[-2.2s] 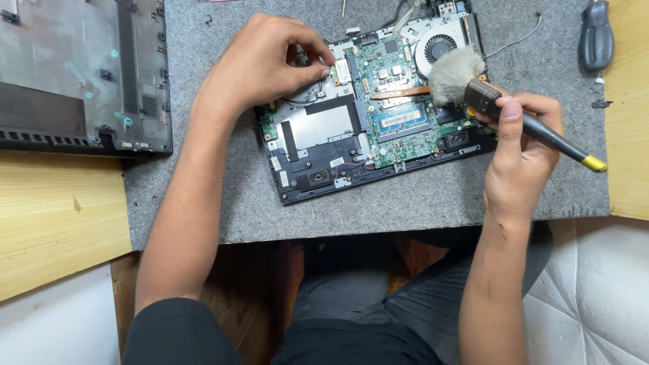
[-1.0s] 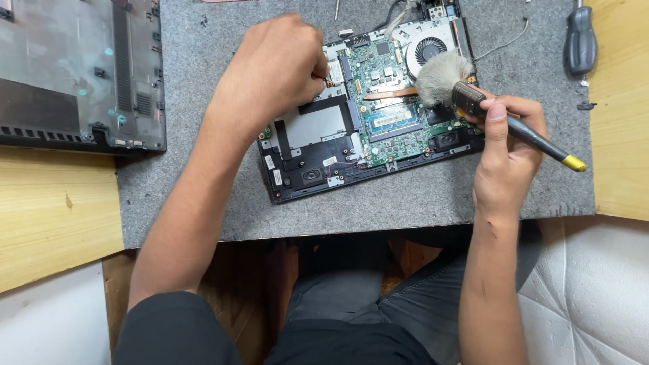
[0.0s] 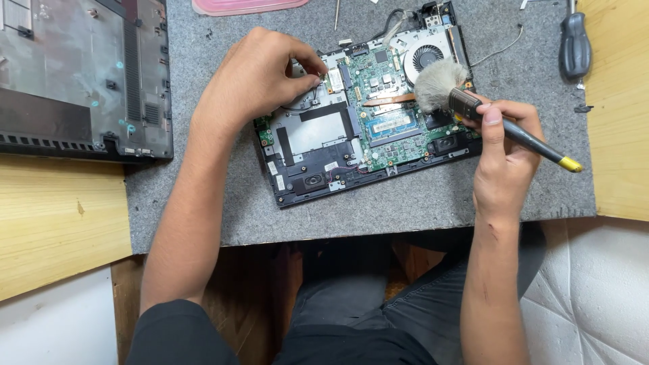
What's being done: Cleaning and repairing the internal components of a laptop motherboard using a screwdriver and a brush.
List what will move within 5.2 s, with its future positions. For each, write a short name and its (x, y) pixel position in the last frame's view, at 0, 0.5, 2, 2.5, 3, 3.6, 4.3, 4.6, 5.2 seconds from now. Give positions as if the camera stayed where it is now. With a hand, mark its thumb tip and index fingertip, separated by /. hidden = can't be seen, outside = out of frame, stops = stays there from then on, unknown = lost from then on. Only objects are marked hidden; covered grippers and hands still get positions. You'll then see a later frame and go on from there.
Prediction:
left hand: (314, 79)/(323, 76) (306, 80)/(324, 79) (301, 64)/(307, 68) (316, 76)/(318, 78) (313, 76)/(321, 77) (312, 75)/(320, 78) (314, 75)/(322, 77) (312, 83)/(320, 82) (294, 68)/(316, 64)

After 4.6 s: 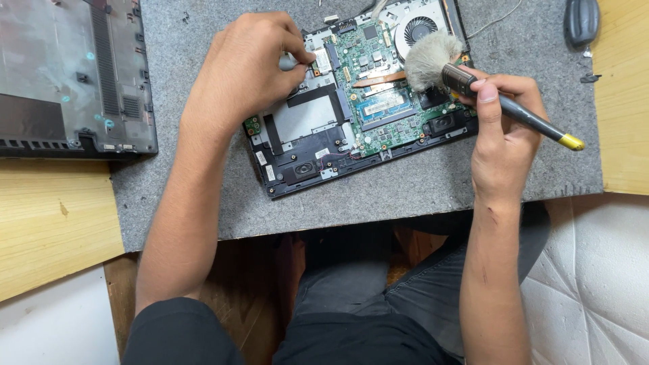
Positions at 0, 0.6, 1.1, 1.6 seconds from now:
left hand: (298, 65)/(306, 64) (276, 50)/(300, 44) (298, 70)/(304, 65) (286, 71)/(310, 68)

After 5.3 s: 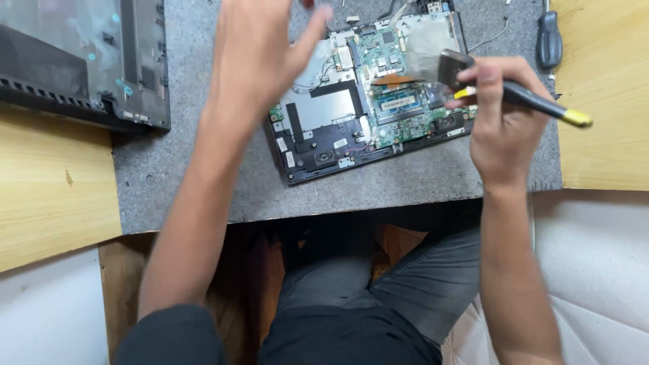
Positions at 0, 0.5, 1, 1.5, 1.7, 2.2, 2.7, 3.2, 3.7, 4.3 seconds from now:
brush with black handle and yellow tip: (481, 79) (527, 116) (517, 122) (512, 122) (507, 123) stops
left hand: (327, 8)/(309, 10) (370, 153)/(371, 137) (370, 138)/(377, 132) (369, 138)/(376, 135) (366, 141)/(375, 135) (368, 148)/(375, 141) (384, 171)/(370, 142) (361, 156)/(359, 132) (364, 148)/(362, 140) (371, 139)/(368, 133)
right hand: (487, 66)/(470, 72) (563, 116)/(527, 119) (548, 114)/(511, 124) (542, 113)/(508, 124) (537, 110)/(501, 124) (530, 111)/(496, 126) (527, 112)/(493, 124) (528, 113)/(495, 127) (530, 112)/(496, 126) (531, 117)/(501, 129)

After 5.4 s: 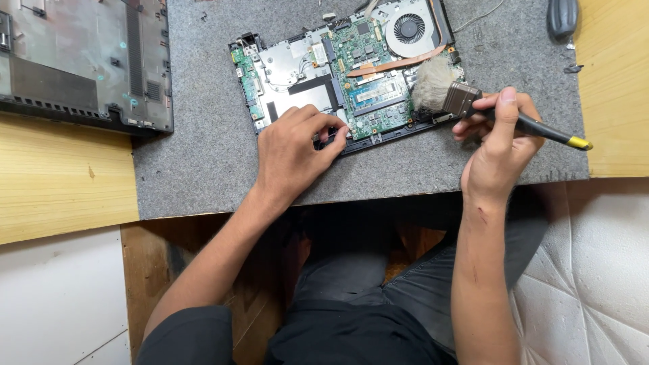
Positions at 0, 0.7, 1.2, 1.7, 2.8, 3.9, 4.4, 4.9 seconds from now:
left hand: (343, 126)/(337, 132) (347, 115)/(359, 55) (345, 113)/(376, 43) (353, 130)/(372, 42) (344, 115)/(355, 52) (338, 129)/(345, 115) (335, 128)/(343, 123) (337, 126)/(343, 124)

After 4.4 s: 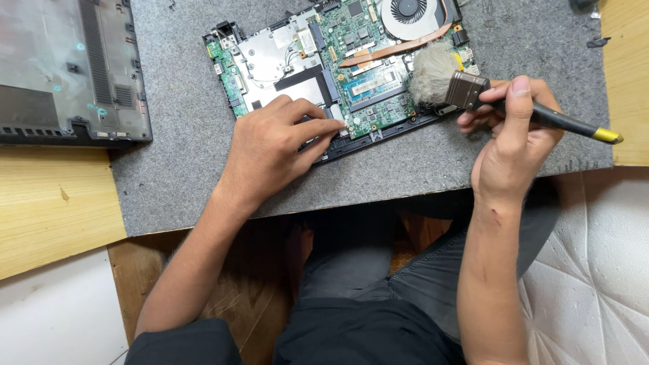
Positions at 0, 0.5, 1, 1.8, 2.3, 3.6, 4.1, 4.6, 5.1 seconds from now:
brush with black handle and yellow tip: (493, 98) (493, 99) (493, 99) (492, 99) (493, 99) (491, 99) (488, 98) (486, 93) (468, 85)
left hand: (331, 128)/(339, 123) (333, 126)/(339, 124) (332, 122)/(337, 124) (331, 120)/(338, 125) (334, 123)/(336, 127) (326, 124)/(329, 133) (334, 133)/(337, 127) (334, 128)/(336, 130) (345, 133)/(340, 127)
right hand: (520, 83)/(491, 101) (522, 82)/(491, 99) (523, 83)/(491, 100) (521, 82)/(489, 100) (521, 82)/(489, 100) (520, 80)/(487, 100) (515, 81)/(487, 98) (491, 79)/(482, 87) (455, 88)/(464, 86)

